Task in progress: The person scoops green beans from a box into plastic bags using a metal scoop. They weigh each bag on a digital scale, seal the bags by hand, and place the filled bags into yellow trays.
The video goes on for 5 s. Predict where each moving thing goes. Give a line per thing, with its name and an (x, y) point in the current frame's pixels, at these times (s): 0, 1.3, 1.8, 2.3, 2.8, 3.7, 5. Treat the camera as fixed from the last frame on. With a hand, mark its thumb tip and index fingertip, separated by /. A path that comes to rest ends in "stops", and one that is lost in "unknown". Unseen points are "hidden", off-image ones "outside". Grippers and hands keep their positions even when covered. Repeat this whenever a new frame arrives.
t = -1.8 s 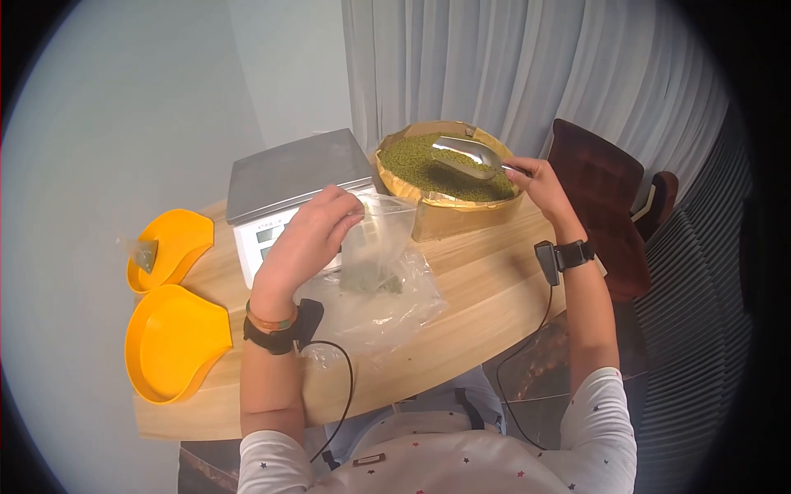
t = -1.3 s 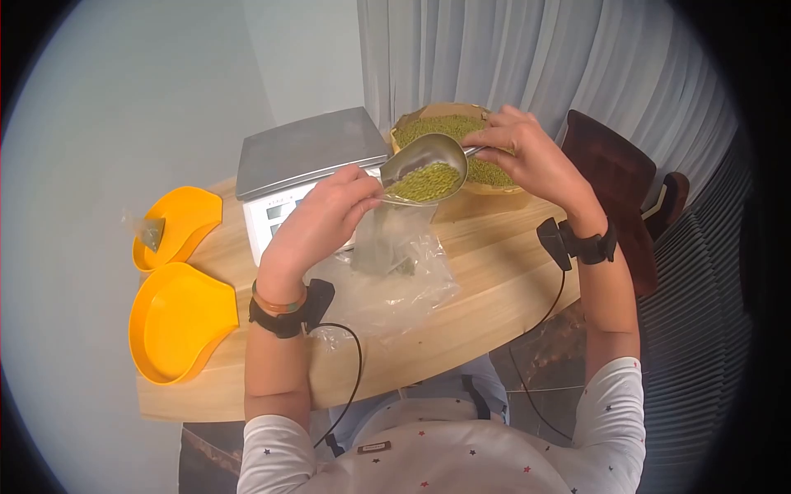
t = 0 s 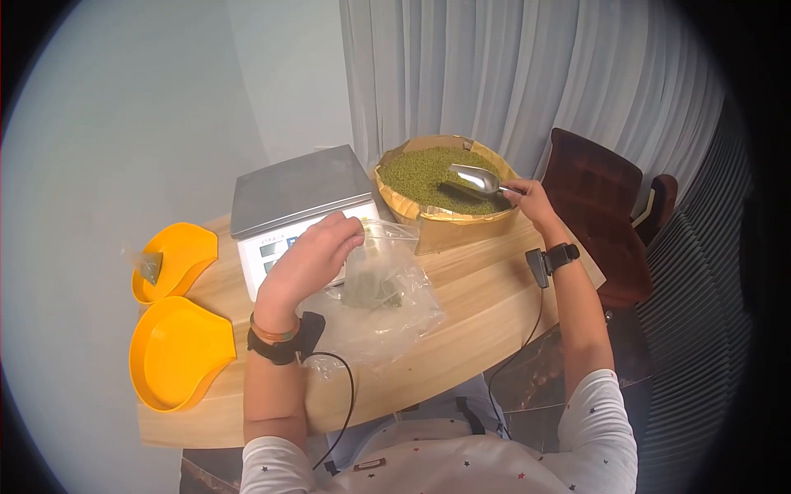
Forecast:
metal scoop: (482, 180) (419, 195) (467, 190) (479, 183) (464, 178) (435, 174) (473, 178)
right hand: (502, 194)/(499, 186) (468, 183)/(451, 169) (493, 187)/(483, 178) (500, 195)/(496, 186) (494, 188)/(488, 180) (480, 173)/(468, 159) (501, 191)/(496, 182)

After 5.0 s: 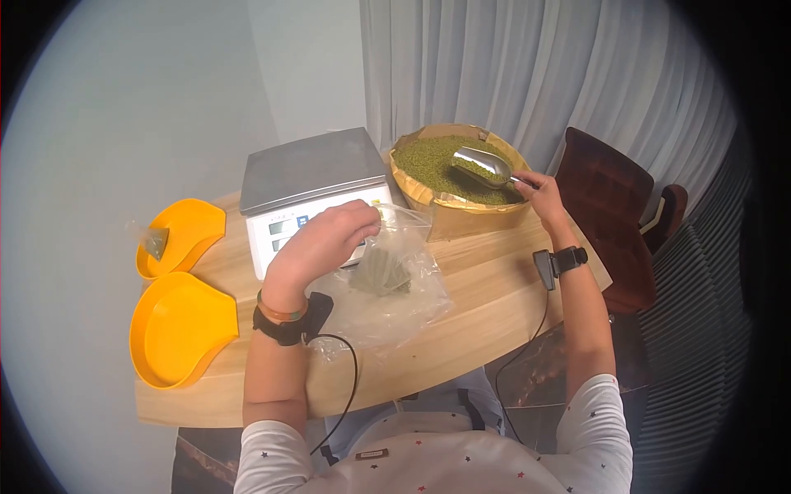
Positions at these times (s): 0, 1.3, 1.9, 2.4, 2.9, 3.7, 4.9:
metal scoop: (488, 168) (463, 158) (476, 182) stops
clear plastic zip bag: (387, 253) (387, 257) (383, 254) (349, 223) (319, 153) (296, 147) (286, 143)
clear plastic zip bag: hidden hidden hidden hidden (375, 294) (382, 228) (400, 247)
left hand: (375, 230)/(372, 227) (373, 233)/(369, 230) (374, 226)/(369, 223) (331, 185)/(327, 184) (299, 93)/(295, 95) (272, 124)/(267, 101) (358, 140)/(331, 144)
right hand: (515, 184)/(511, 174) (499, 164)/(492, 153) (501, 192)/(498, 182) (424, 246)/(418, 237) (357, 300)/(357, 296) (404, 225)/(410, 223) (413, 219)/(407, 220)

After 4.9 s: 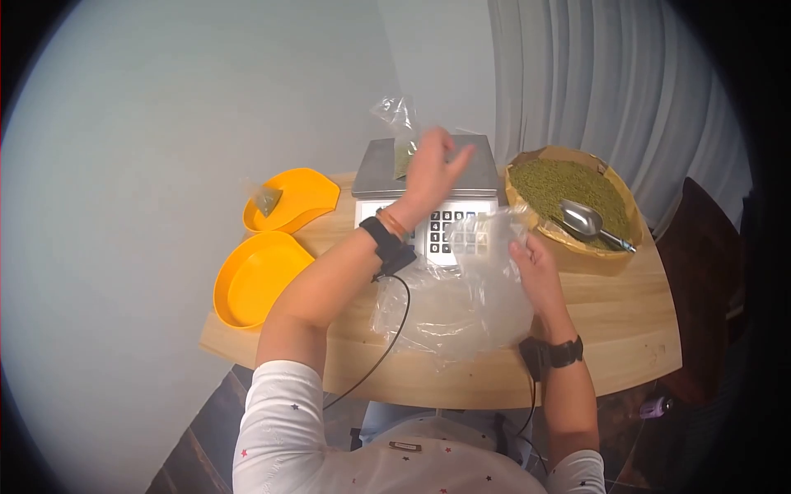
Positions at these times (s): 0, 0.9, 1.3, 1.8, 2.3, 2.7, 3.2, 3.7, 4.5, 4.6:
clear plastic zip bag: (403, 140) (383, 129) (282, 167) (277, 185) (282, 182) (280, 188) stops
clear plastic zip bag: (492, 266) (465, 299) (460, 302) (459, 306) (466, 289) (486, 262) (498, 264) (495, 278) (485, 287) (486, 285)
left hand: (472, 151)/(447, 149) (376, 113)/(379, 124) (277, 147)/(285, 154) (274, 172)/(277, 177) (276, 167)/(255, 168) (417, 163)/(419, 153) (488, 225)/(486, 218) (486, 235)/(485, 226) (477, 242)/(471, 235) (478, 243)/(474, 236)
right hand: (510, 241)/(505, 241) (479, 271)/(482, 280) (476, 274)/(472, 274) (475, 278)/(475, 281) (486, 265)/(489, 271) (508, 245)/(507, 255) (513, 251)/(517, 242) (562, 237)/(563, 221) (593, 226)/(593, 219) (599, 229)/(600, 220)

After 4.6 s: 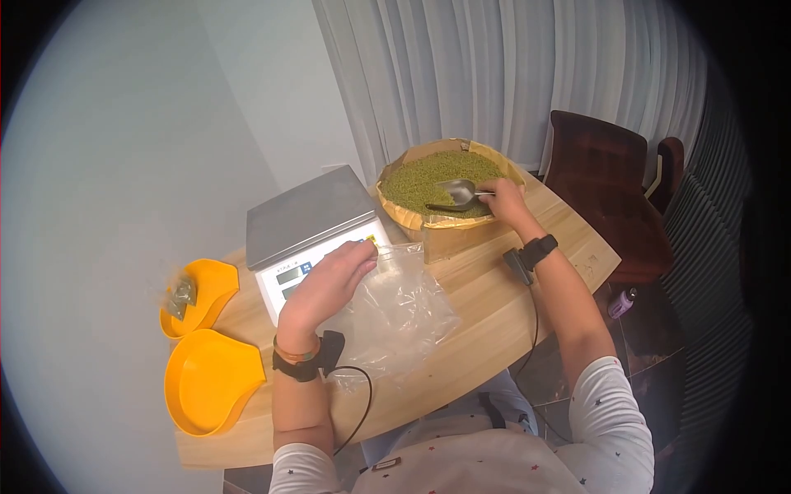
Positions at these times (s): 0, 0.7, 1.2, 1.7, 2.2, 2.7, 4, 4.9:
metal scoop: (461, 191) (459, 185) (428, 232) (460, 174) (465, 196) (468, 178) (432, 180) (471, 178)
clear plastic zip bag: (398, 296) (397, 292) (398, 312) (394, 298) (397, 297) (397, 295) (385, 290) (383, 289)
left hand: (373, 265)/(367, 261) (382, 272)/(379, 260) (388, 276)/(388, 268) (382, 269)/(376, 265) (381, 266)/(377, 261) (378, 267)/(372, 257) (360, 264)/(350, 258) (363, 269)/(351, 263)
right hand: (481, 198)/(479, 191) (491, 194)/(486, 183) (470, 217)/(458, 203) (495, 172)/(484, 163) (488, 196)/(481, 188) (492, 190)/(490, 183) (474, 170)/(463, 160) (494, 191)/(492, 183)

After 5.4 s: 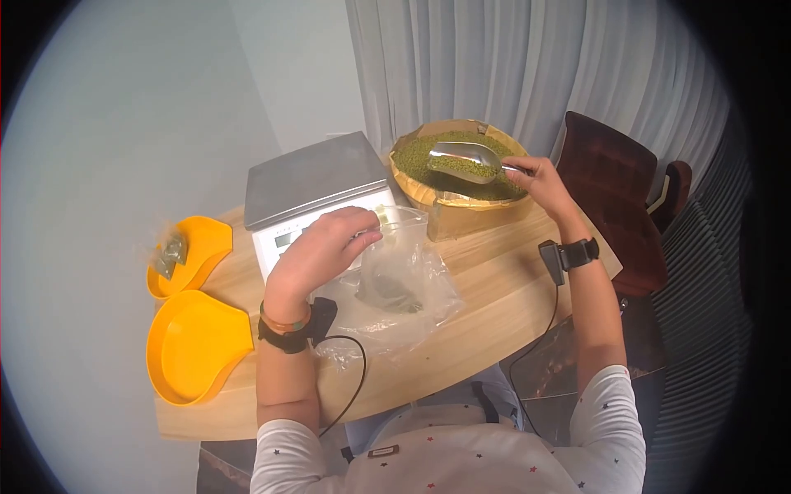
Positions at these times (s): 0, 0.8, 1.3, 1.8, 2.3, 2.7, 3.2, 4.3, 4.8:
metal scoop: (471, 162) (436, 174) (474, 176) (486, 163) (480, 155) (435, 187) (433, 172) (488, 162) (460, 170)
right hand: (506, 173)/(501, 163) (487, 166)/(470, 152) (507, 177)/(492, 167) (507, 177)/(505, 170) (507, 172)/(503, 163) (479, 180)/(469, 168) (484, 165)/(471, 151) (508, 178)/(505, 171) (499, 173)/(490, 162)

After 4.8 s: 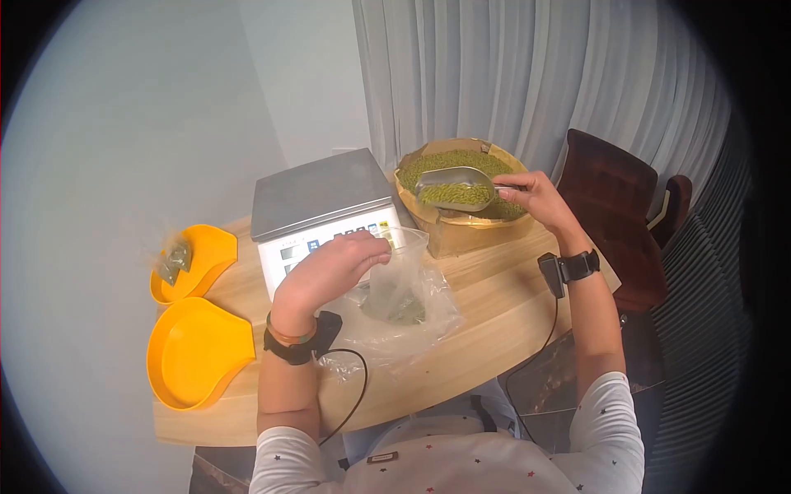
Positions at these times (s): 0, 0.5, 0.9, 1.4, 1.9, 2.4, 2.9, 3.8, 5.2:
metal scoop: (463, 189) (423, 222) (474, 173) (480, 201) (488, 182) (455, 197) (414, 220) (490, 205) (490, 205)
clear plastic zip bag: (395, 279) (396, 287) (397, 280) (398, 281) (399, 281) (397, 280) (395, 285) (380, 219) (299, 169)
left hand: (382, 259)/(381, 257) (385, 263)/(379, 258) (384, 263)/(382, 260) (386, 266)/(380, 264) (386, 267)/(381, 263) (385, 267)/(382, 263) (385, 265)/(381, 261) (356, 165)/(351, 167) (356, 225)/(356, 210)
right hand: (501, 193)/(493, 182) (475, 208)/(458, 196) (511, 176)/(500, 164) (503, 205)/(498, 195) (511, 196)/(509, 188) (495, 198)/(485, 187) (463, 195)/(447, 187) (438, 260)/(434, 258) (399, 292)/(398, 289)

